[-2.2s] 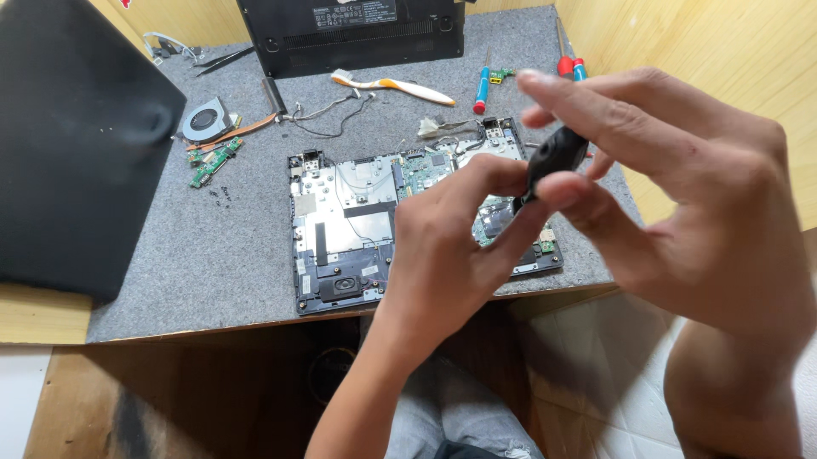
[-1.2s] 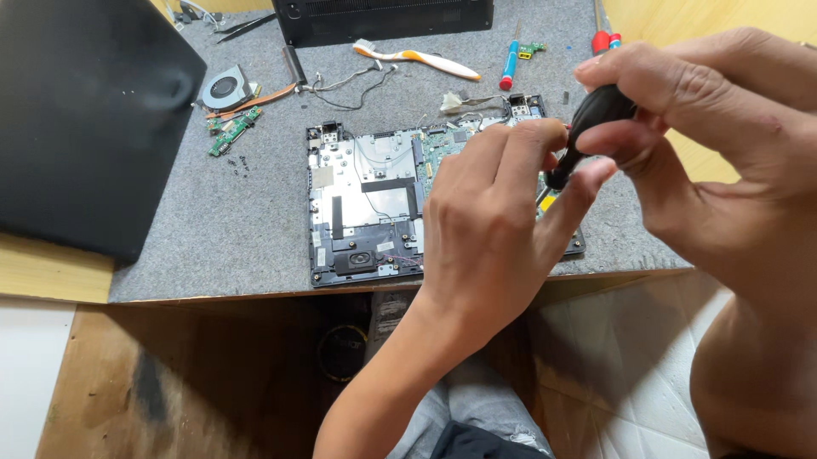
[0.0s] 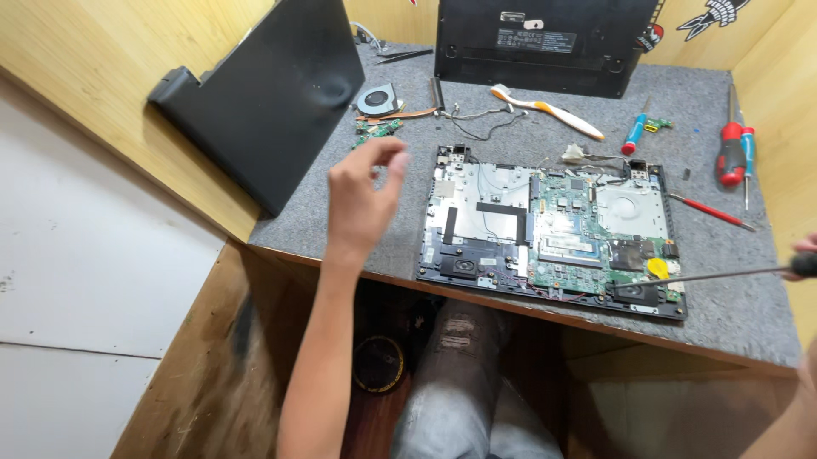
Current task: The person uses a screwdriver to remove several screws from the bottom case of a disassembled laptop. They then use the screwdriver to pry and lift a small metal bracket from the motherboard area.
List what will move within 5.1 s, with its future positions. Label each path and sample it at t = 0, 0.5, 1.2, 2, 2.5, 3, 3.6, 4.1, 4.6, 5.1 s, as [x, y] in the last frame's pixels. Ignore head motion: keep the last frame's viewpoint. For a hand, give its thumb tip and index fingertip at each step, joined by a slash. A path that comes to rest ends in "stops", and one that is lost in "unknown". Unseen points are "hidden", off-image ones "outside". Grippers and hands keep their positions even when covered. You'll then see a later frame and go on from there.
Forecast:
long black-handled screwdriver: [727, 269] [727, 298] [724, 315] [684, 346] [691, 356] [664, 398] [664, 389] [774, 341] [753, 262] [719, 243]
tiny black screw: hidden hidden hidden [498, 272] [499, 277] [504, 270] [505, 273] [556, 277] [613, 275] [591, 276]
left hand: [406, 157]/[408, 149] [370, 168]/[367, 169] [363, 164]/[367, 165] [485, 270]/[494, 269] [491, 274]/[501, 276] [498, 265]/[504, 273] [498, 266]/[504, 274] [502, 268]/[509, 268] [571, 320]/[580, 295] [560, 305]/[561, 286]

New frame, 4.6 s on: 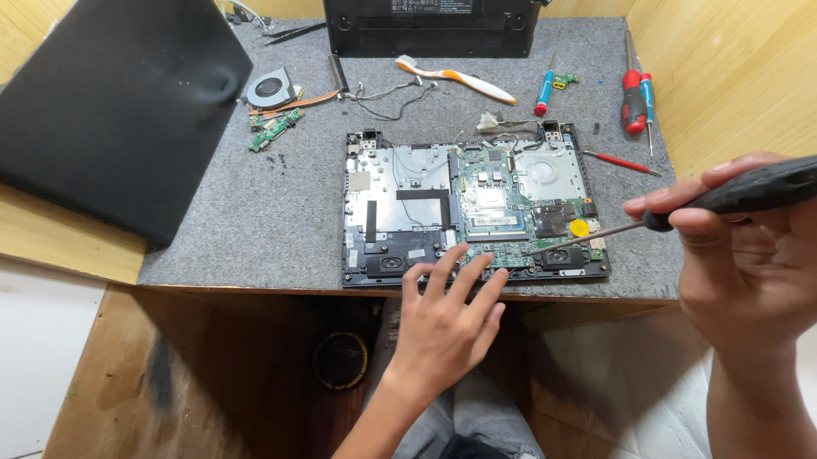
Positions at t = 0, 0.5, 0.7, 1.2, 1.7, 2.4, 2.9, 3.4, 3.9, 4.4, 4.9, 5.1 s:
long black-handled screwdriver: [654, 221] [620, 208] [587, 204] [573, 208] [567, 213] [555, 226] [600, 226] [671, 275] [653, 283] stops
tiny black screw: [527, 254] [504, 261] [489, 262] [480, 261] [476, 261] hidden hidden hidden hidden hidden hidden hidden
left hand: [499, 301]/[503, 274] [485, 288]/[484, 268] [484, 287]/[483, 269] [480, 287]/[482, 272] [477, 287]/[481, 267] [477, 286]/[483, 267] stops
right hand: [689, 201]/[718, 186] [637, 180]/[665, 170] [598, 179]/[625, 165] [576, 187]/[608, 178] [564, 197]/[602, 187] [554, 219]/[593, 204] [624, 215]/[655, 204] [742, 280]/[754, 264] [712, 290]/[728, 278] [710, 290]/[728, 278] [714, 292]/[732, 280] [715, 291]/[735, 279]

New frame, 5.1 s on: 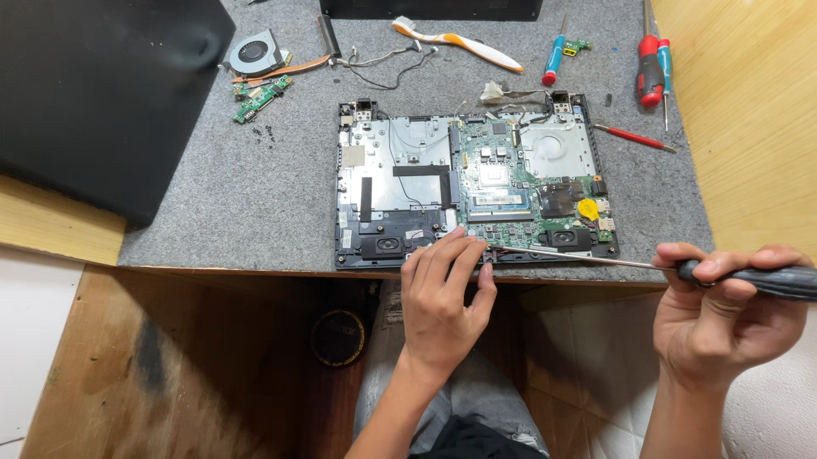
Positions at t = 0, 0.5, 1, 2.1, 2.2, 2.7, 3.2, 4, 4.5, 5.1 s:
long black-handled screwdriver: [671, 268] [671, 266] [689, 272] [715, 250] [708, 236] [669, 197] [668, 201] [666, 206] [665, 204] [582, 190]
right hand: [738, 278]/[760, 265] [740, 278]/[762, 260] [776, 285]/[790, 259] [793, 239]/[761, 248] [796, 219]/[757, 232] [741, 168]/[745, 168] [728, 176]/[730, 178] [727, 181]/[730, 184] [727, 176]/[739, 174] [579, 161]/[652, 158]

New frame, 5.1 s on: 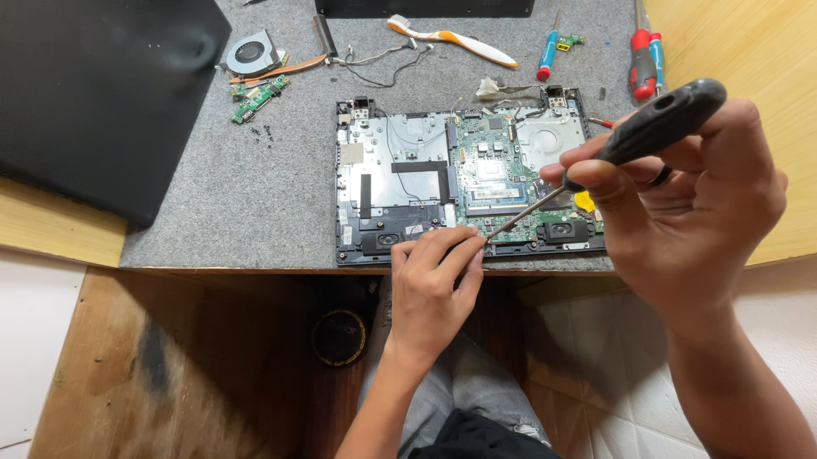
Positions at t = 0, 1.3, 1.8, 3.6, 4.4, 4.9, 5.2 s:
long black-handled screwdriver: [577, 180] [677, 185] [724, 229] hidden [656, 184] [624, 172] [616, 173]
left hand: [479, 250]/[485, 244] [474, 242]/[477, 241] [460, 264]/[459, 263] [461, 261]/[472, 268] [479, 254]/[479, 242] stops
right hand: [573, 152]/[644, 147] [767, 160]/[773, 136] [813, 243]/[754, 205] unknown

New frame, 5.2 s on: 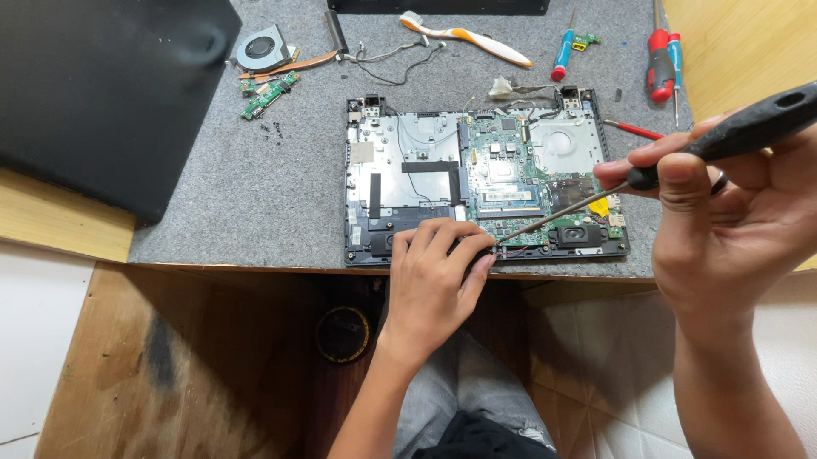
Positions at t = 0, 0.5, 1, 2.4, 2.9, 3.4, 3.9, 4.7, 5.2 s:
long black-handled screwdriver: [641, 179] [633, 185] [631, 192] [618, 237] [614, 242] [709, 244] [712, 237] [688, 209] [687, 212]
left hand: [489, 255]/[490, 244] [488, 254]/[491, 243] [492, 249]/[493, 246] [495, 267]/[494, 252] [488, 264]/[491, 251] [500, 245]/[504, 239] [503, 243]/[511, 239] [500, 240]/[509, 229] [498, 237]/[499, 234]
right hand: [673, 147]/[706, 145] [664, 155]/[699, 149] [666, 162]/[686, 166] [639, 222]/[673, 218] [643, 225]/[685, 219] [810, 234]/[755, 233] [805, 228]/[769, 219] [755, 193]/[746, 197] [750, 197]/[741, 201]

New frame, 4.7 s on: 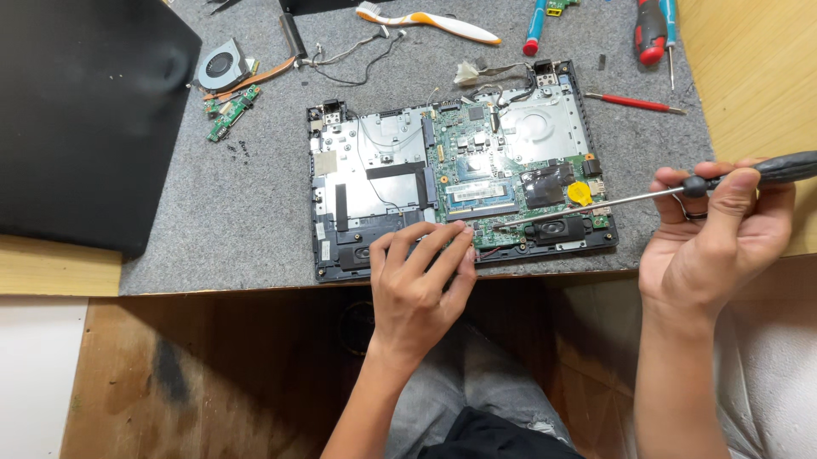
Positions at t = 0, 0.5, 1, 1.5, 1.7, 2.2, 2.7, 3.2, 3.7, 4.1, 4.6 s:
long black-handled screwdriver: [677, 190] [676, 194] [674, 195] [673, 197] [671, 197] [672, 199] [682, 198] [688, 196] [693, 205] [679, 211] [679, 212]
left hand: [465, 245]/[472, 234] [464, 241]/[463, 239] [471, 239]/[468, 245] [468, 241]/[471, 242] [460, 241]/[469, 243] [476, 261]/[474, 255] [471, 261]/[475, 253] [454, 254]/[468, 240] [460, 255]/[469, 240] [473, 244]/[469, 245] [468, 245]/[466, 246]
right hand: [751, 168]/[744, 171] [745, 172]/[740, 175] [740, 173]/[738, 178] [737, 175]/[738, 180] [738, 176]/[739, 181] [740, 177]/[741, 181] [755, 178]/[752, 183] [781, 170]/[773, 169] [776, 183]/[774, 184] [754, 188]/[756, 187] [751, 190]/[750, 192]

